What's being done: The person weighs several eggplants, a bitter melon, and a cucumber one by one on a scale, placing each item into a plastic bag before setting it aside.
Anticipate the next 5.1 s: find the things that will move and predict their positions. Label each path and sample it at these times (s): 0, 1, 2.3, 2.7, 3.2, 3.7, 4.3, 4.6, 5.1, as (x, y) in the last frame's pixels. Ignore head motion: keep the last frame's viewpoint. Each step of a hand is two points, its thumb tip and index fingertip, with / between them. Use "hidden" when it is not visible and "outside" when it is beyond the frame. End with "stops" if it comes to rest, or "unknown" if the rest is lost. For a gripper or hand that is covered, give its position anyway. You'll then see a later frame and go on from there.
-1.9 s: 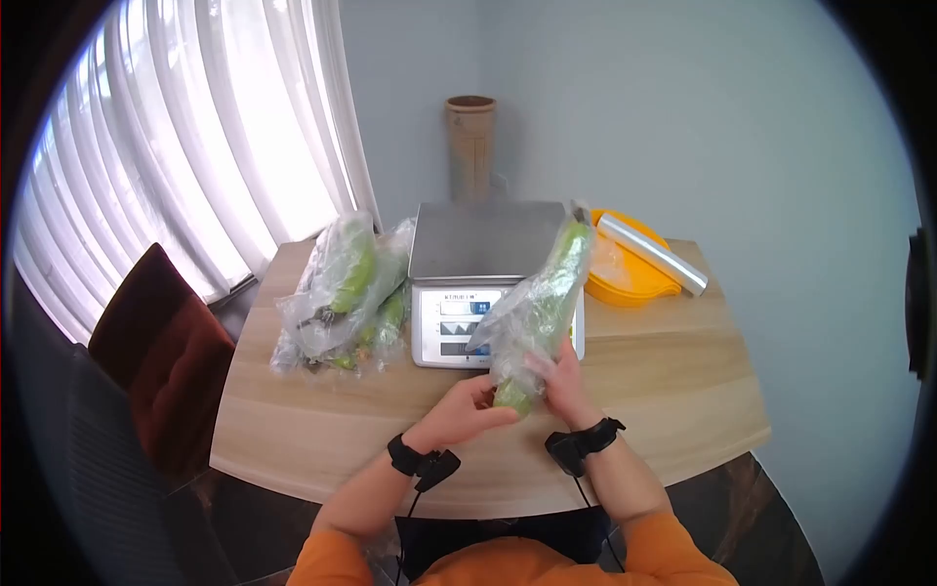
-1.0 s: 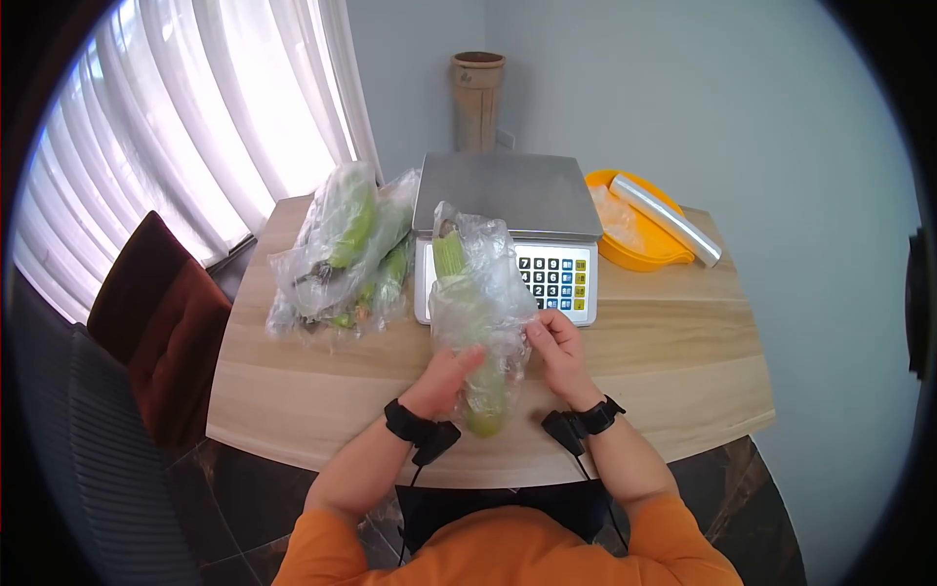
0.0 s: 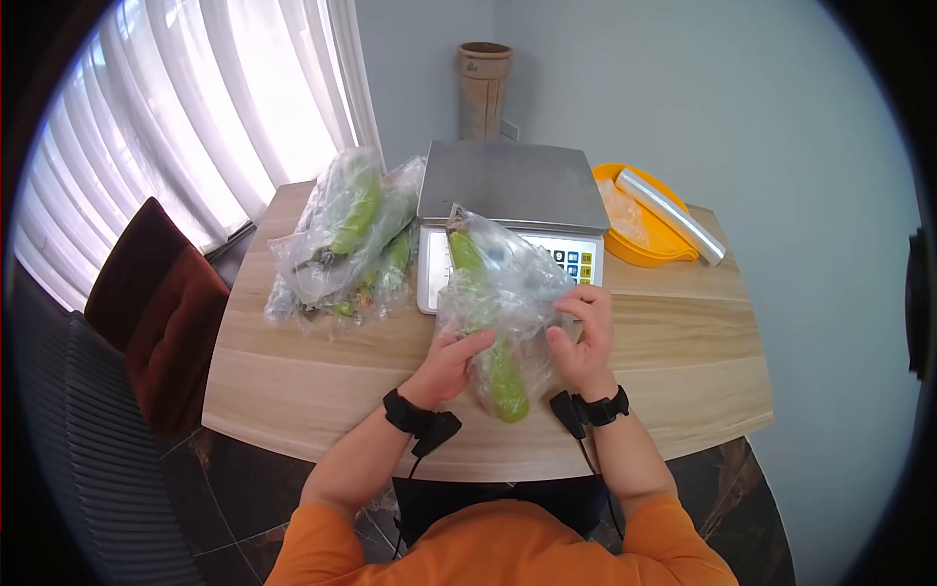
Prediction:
long green eggplant: (482, 321) (472, 311) (422, 298) (410, 296) (449, 313) (475, 312) (524, 307) (558, 295) (543, 327)
clear plastic bag: (505, 302) (520, 298) (478, 306) (467, 301) (492, 306) (520, 321) (543, 322) (560, 310) (535, 317)
left hand: (489, 333)/(498, 307) (462, 312)/(476, 283) (392, 285)/(437, 280) (380, 281)/(424, 272) (424, 300)/(465, 295) (464, 327)/(484, 298) (490, 337)/(498, 311) (490, 340)/(494, 333) (448, 313)/(454, 317)
right hand: (550, 326)/(560, 306) (619, 284)/(615, 274) (573, 300)/(571, 292) (589, 323)/(579, 335) (530, 333)/(519, 313) (503, 372)/(500, 346) (505, 368)/(507, 318) (541, 334)/(540, 297) (561, 328)/(530, 302)

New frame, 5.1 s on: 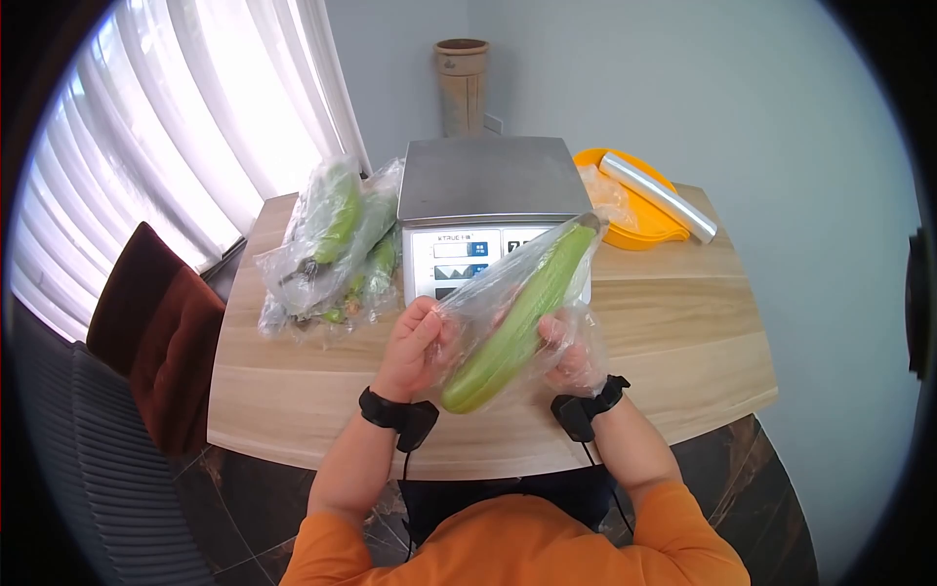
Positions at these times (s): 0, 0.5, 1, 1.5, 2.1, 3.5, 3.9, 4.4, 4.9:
long green eggplant: (527, 319) (519, 321) (539, 303) (529, 311) (513, 342) (500, 387) (505, 405) (640, 360) (578, 205)
clear plastic bag: (518, 311) (514, 310) (528, 303) (514, 307) (478, 321) (477, 349) (436, 320) (511, 379) (509, 394)
left hand: (431, 312)/(438, 316) (419, 313)/(438, 307) (447, 309)/(458, 301) (420, 306)/(428, 295) (372, 304)/(402, 283) (389, 287)/(395, 282) (324, 272)/(348, 270) (484, 341)/(485, 345) (482, 349)/(484, 347)
right hand: (544, 320)/(513, 295) (544, 308)/(532, 277) (544, 316)/(543, 278) (530, 322)/(528, 292) (510, 337)/(504, 296) (493, 410)/(464, 342) (512, 428)/(470, 390) (633, 392)/(609, 346) (579, 229)/(549, 187)

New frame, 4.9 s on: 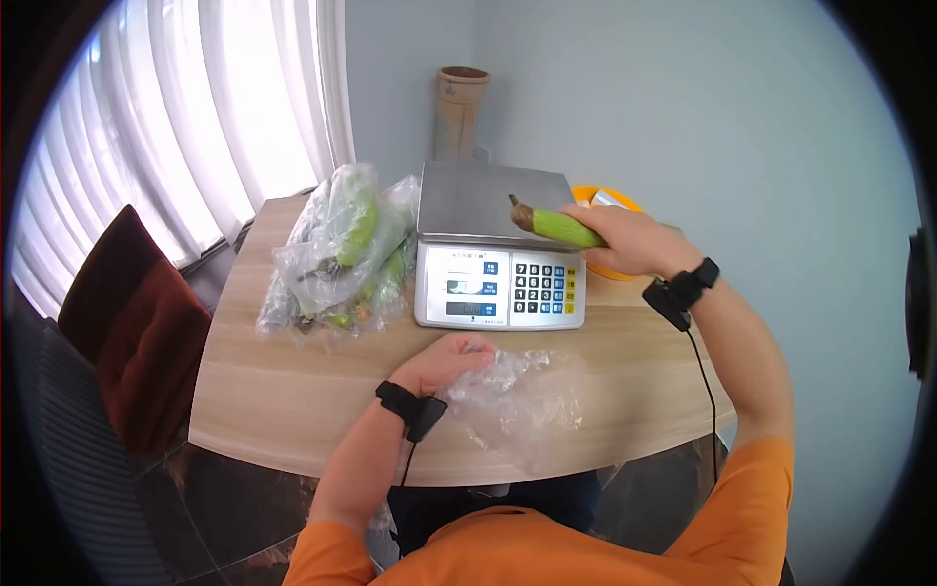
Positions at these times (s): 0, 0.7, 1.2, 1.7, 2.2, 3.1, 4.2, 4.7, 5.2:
long green eggplant: (589, 234) (498, 202) (497, 210) (500, 190) (507, 198) stops
right hand: (591, 255)/(567, 217) (502, 209)/(473, 181) (503, 221)/(497, 182) (508, 202)/(508, 186) (543, 254)/(543, 236) (538, 376)/(515, 365) (538, 378)/(517, 369) stops

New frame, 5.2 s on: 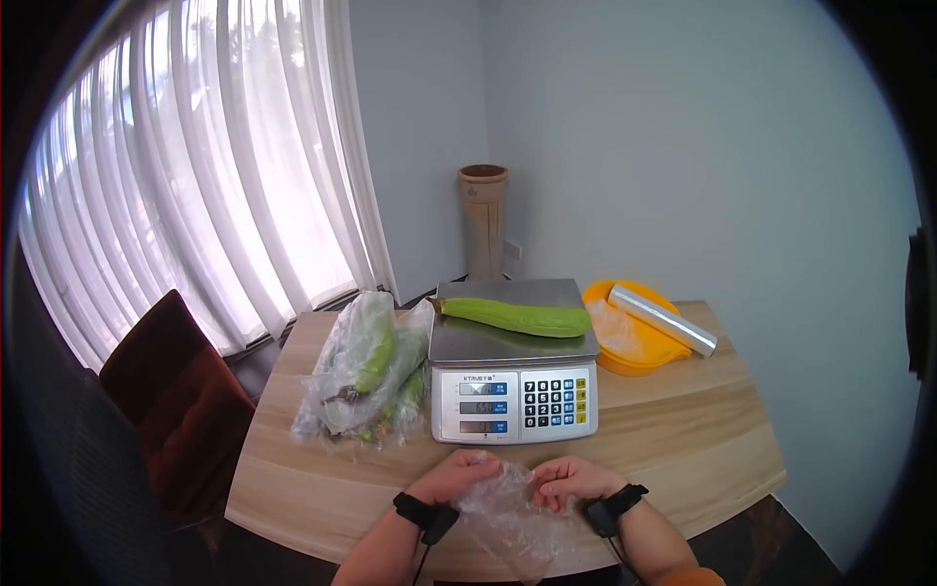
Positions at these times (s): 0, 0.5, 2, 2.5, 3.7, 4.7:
long green eggplant: (514, 316) (514, 316) (508, 320) (580, 373) (528, 533) (553, 486)
clear plastic bag: (517, 516) (518, 516) (514, 520) (506, 518) (378, 488) (537, 497)
left hand: (497, 465)/(502, 470) (498, 465)/(504, 470) (498, 466)/(509, 465) (467, 433)/(482, 434) (453, 525)/(441, 524) (505, 510)/(484, 490)
right hand: (543, 491)/(526, 485) (541, 494)/(525, 488) (536, 342)/(539, 315) (582, 443)/(585, 409) (578, 559)/(562, 531) (580, 545)/(556, 513)

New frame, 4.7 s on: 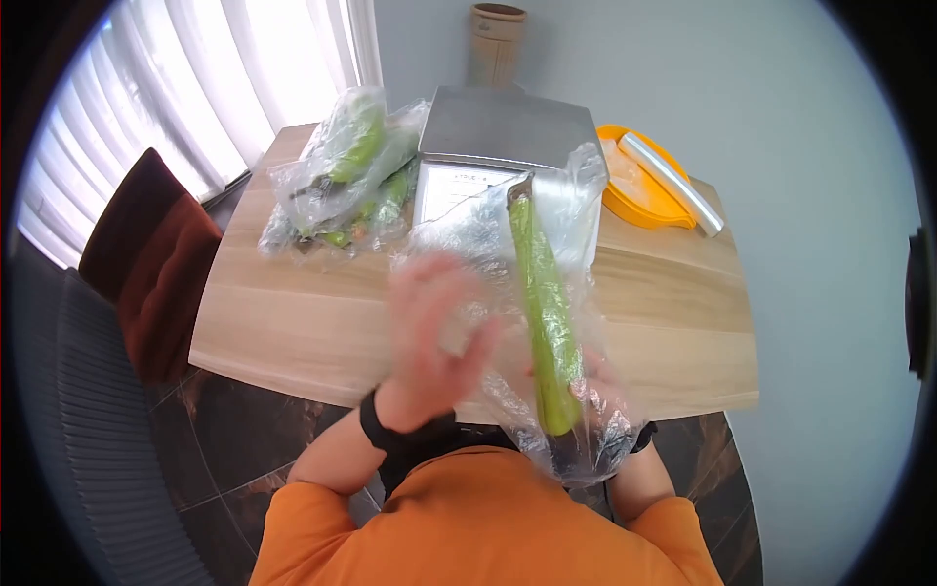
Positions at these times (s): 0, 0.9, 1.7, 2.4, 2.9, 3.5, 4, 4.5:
long green eggplant: (545, 308) (608, 309) (572, 315) (425, 261) (510, 271) (587, 323) (599, 315) (694, 306)
clear plastic bag: (527, 315) (585, 338) (584, 348) (520, 319) (594, 350) (624, 339) (605, 309) (693, 293)
left hand: (494, 315)/(472, 280) (528, 371)/(532, 355) (484, 304)/(492, 265) (412, 305)/(448, 274) (526, 335)/(508, 288) (551, 378)/(573, 378) (561, 403)/(581, 390) (495, 321)/(497, 317)
right hand: (573, 383)/(545, 342) (573, 353)/(570, 312) (547, 380)/(548, 328) (661, 319)/(655, 310) (554, 329)/(586, 290) (628, 316)/(603, 283) (601, 308)/(579, 292) (688, 322)/(702, 294)

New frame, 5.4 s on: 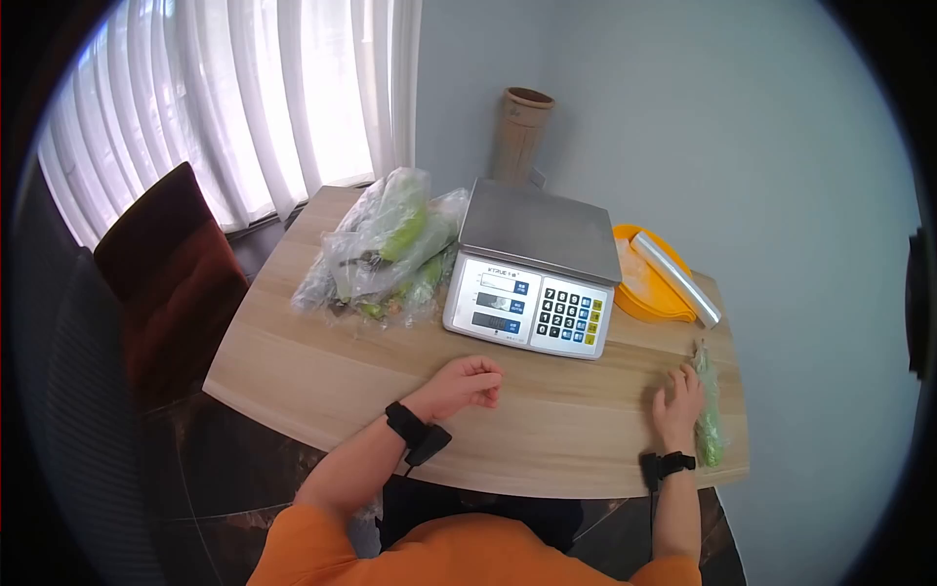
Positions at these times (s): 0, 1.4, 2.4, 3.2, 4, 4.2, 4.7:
curved green eggplant: (403, 234) (426, 202) (478, 326) (523, 373) (519, 360) stops
clear plastic bag: (382, 240) (441, 252) (543, 338) (601, 387) (590, 379) (577, 382) (577, 384)
left hand: (495, 376)/(498, 376) (400, 253)/(411, 219) (499, 359)/(524, 327) (527, 366)/(539, 342) (518, 361)/(523, 327) (507, 365)/(515, 335) (518, 366)/(521, 333)
right hand: (667, 391)/(675, 372) (634, 391)/(631, 380) (639, 372)/(630, 367) (723, 379)/(724, 375) (704, 413)/(692, 406) (663, 430)/(652, 403) (622, 435)/(615, 419)

